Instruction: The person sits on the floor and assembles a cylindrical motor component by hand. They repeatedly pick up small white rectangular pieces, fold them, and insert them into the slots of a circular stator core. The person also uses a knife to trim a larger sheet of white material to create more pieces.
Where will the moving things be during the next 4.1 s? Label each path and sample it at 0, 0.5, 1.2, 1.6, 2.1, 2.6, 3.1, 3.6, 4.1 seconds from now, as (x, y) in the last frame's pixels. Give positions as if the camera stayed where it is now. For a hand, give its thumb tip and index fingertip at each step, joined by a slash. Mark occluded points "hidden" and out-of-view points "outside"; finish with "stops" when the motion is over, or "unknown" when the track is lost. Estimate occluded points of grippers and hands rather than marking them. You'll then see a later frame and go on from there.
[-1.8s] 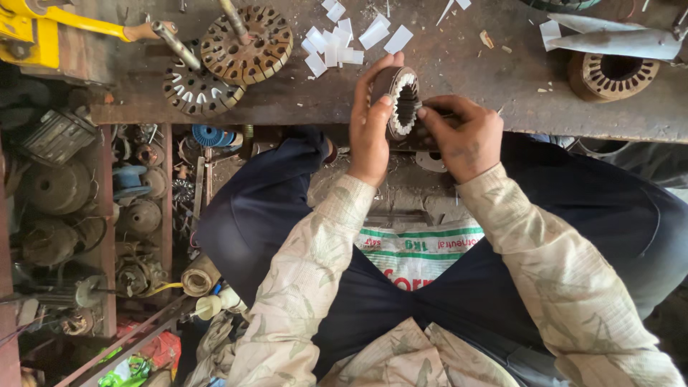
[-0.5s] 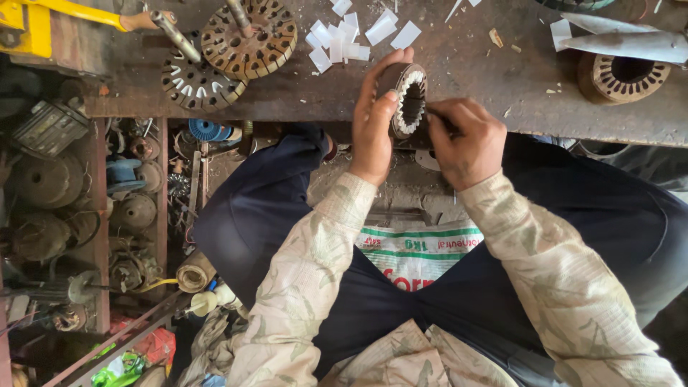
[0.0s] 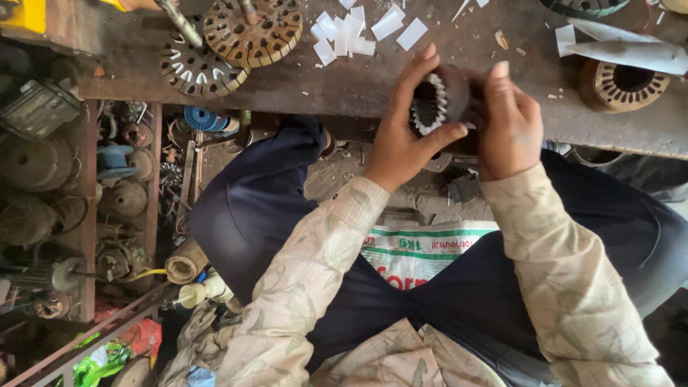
stator core with white slot liners: (441, 102) (455, 109) (459, 88) (456, 75) (468, 83) (483, 92) stops
small white rectangular insulation piece: (412, 33) (412, 33) (412, 33) (454, 32) (530, 30) (567, 19) (613, 6) (575, 11) (610, 40)
left hand: (462, 131)/(434, 61) (421, 112)/(435, 72) (411, 46)/(404, 28) (411, 13)/(410, 6) (521, 32)/(519, 16) unknown
right hand: (503, 71)/(463, 77) (484, 81)/(471, 65) (472, 82)/(481, 50) (479, 64)/(482, 36) (525, 47)/(541, 23) (582, 22)/outside (647, 6)/outside outside (597, 37)/(617, 37)

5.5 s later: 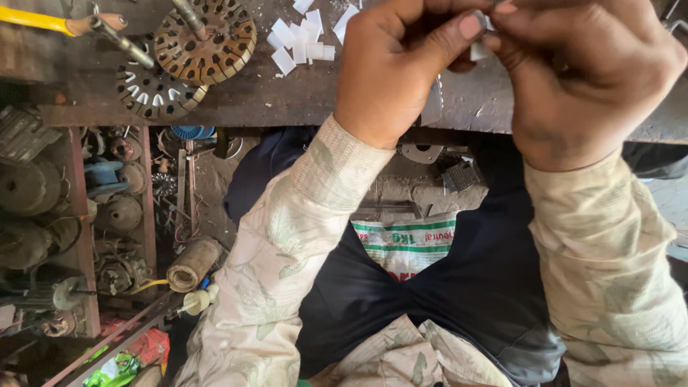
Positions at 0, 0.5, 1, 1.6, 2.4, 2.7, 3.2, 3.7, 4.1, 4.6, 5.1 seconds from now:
small white rectangular insulation piece: (480, 39) (486, 39) (483, 41) (495, 68) (500, 25) (487, 19) (466, 9) outside (519, 6) (513, 8) (507, 11)
left hand: (471, 21)/(477, 13) (474, 21)/(478, 19) (477, 17)/(480, 17) (495, 45)/(493, 57) (490, 41)/(477, 35) (494, 36)/(481, 42) (457, 18)/(456, 12) (488, 12)/outside (499, 38)/(499, 2) (507, 37)/(502, 40) (495, 9)/(490, 0)
right hand: (521, 35)/(532, 5) (521, 46)/(521, 32) (504, 20)/(517, 22) (507, 57)/(528, 64) (499, 31)/(530, 5) (500, 22)/(510, 18) (538, 4)/outside outside (524, 28)/outside (519, 29)/(535, 36) (527, 16)/outside

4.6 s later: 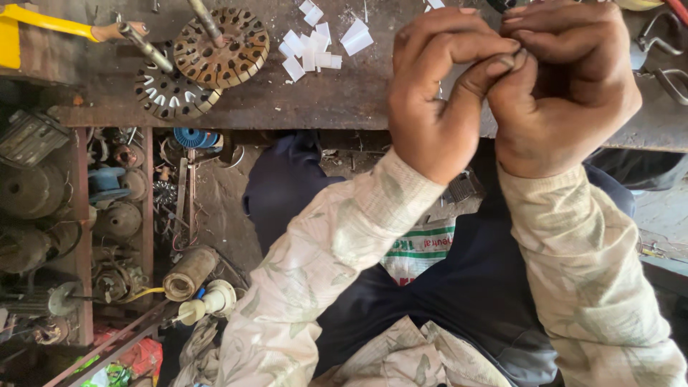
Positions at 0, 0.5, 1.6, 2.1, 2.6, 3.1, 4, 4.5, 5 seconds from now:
stator core with white slot liners: hidden hidden (427, 89) (402, 87) (398, 91) (401, 87) (405, 89) (404, 83) (388, 72)
small white rectangular insulation piece: (508, 31) (502, 33) (480, 91) (429, 74) (428, 77) (427, 81) hidden hidden hidden
left hand: (503, 56)/(498, 58) (492, 31)/(488, 24) (467, 100)/(458, 46) (390, 126)/(413, 39) (394, 131)/(421, 44) (401, 124)/(423, 35) (402, 125)/(427, 42) (412, 126)/(425, 40) (392, 70)/(385, 28)
right hand: (513, 49)/(527, 55) (520, 38)/(539, 20) (494, 98)/(498, 86) (434, 77)/(438, 66) (429, 97)/(427, 85) (435, 92)/(443, 67) (438, 88)/(436, 78) (450, 97)/(445, 80) (394, 145)/(392, 89)

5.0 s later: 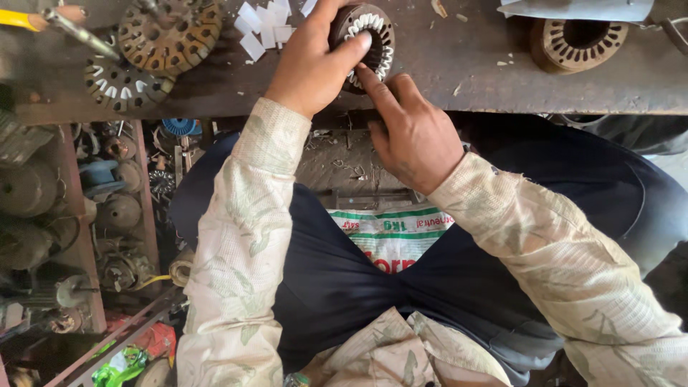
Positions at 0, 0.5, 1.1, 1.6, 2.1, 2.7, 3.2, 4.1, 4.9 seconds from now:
stator core with white slot liners: (363, 45) (404, 39) (402, 45) hidden hidden hidden hidden hidden hidden
small white rectangular insulation piece: (326, 12) (326, 12) hidden hidden (465, 21) (442, 22) (448, 21) outside outside
left hand: (368, 42)/outside (321, 12)/(291, 3) (332, 3)/(322, 11) (433, 3)/(420, 4) (455, 6)/(453, 11) outside/(442, 9) outside outside outside
right hand: (376, 126)/(368, 63) (395, 72)/(417, 59) (403, 99)/(425, 61) (487, 51)/(498, 13) (505, 20)/(499, 20) (494, 15)/(482, 11) outside (501, 25)/outside outside

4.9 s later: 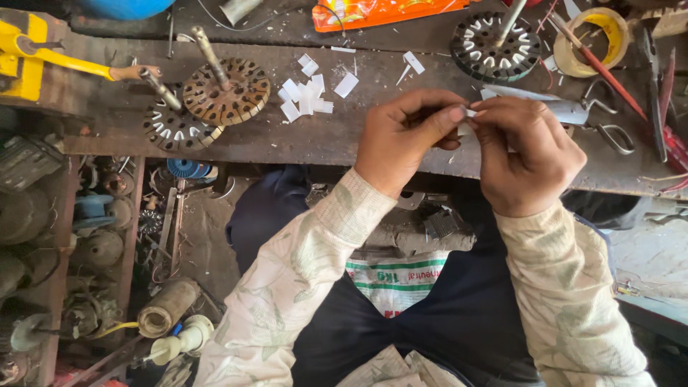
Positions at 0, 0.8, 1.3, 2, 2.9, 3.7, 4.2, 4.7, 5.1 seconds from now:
small white rectangular insulation piece: (467, 119) (471, 118) (445, 124) (460, 163) (474, 120) (491, 107) (479, 122) (467, 137) (449, 111)
left hand: (452, 113)/(457, 105) (462, 114)/(464, 103) (444, 105)/(444, 98) (462, 140)/(460, 117) (461, 133)/(457, 125) (459, 110)/(458, 111) (467, 117)/(477, 109) (441, 127)/(441, 121) (453, 113)/(451, 84)
right hand: (480, 112)/(486, 113) (484, 108)/(489, 108) (458, 109)/(467, 108) (465, 148)/(486, 136) (474, 127)/(485, 107) (514, 106)/(531, 109) (482, 118)/(493, 121) (484, 133)/(501, 132) (461, 112)/(466, 100)

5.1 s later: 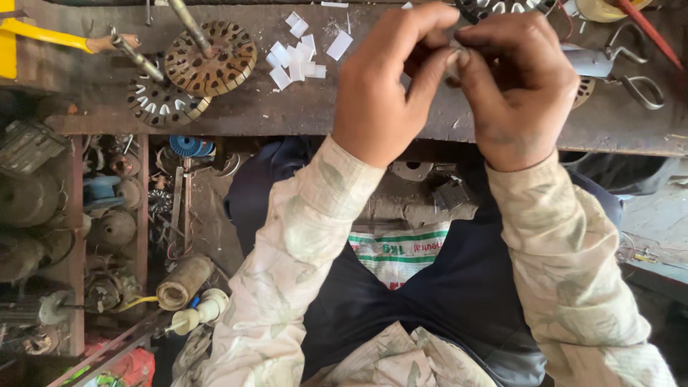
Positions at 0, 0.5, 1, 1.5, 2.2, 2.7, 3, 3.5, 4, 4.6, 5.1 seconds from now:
stator core with white slot liners: (421, 90) (421, 90) (421, 90) (421, 90) (421, 90) (421, 90) hidden hidden hidden (405, 79) (401, 78)
small white rectangular insulation piece: (454, 52) (471, 42) (481, 47) (470, 60) (467, 52) (465, 46) (464, 42) (477, 48) (458, 74) hidden hidden
left hand: (458, 53)/(455, 14) (450, 51)/(444, 42) (470, 67)/(470, 42) (463, 71)/(455, 37) (471, 79)/(464, 72) (496, 48)/(494, 47) (451, 31)/(451, 27) (466, 48)/(463, 32) (446, 70)/(449, 66) (419, 59)/(397, 43) (405, 58)/(398, 46)
right hand: (469, 55)/(475, 38) (468, 53)/(499, 18) (480, 50)/(501, 20) (480, 55)/(475, 41) (480, 71)/(485, 61) (509, 52)/(524, 55) (550, 47)/(565, 48) (481, 55)/(494, 35) (469, 85)/(475, 67) (429, 82)/(436, 70) (421, 93)/(427, 77)

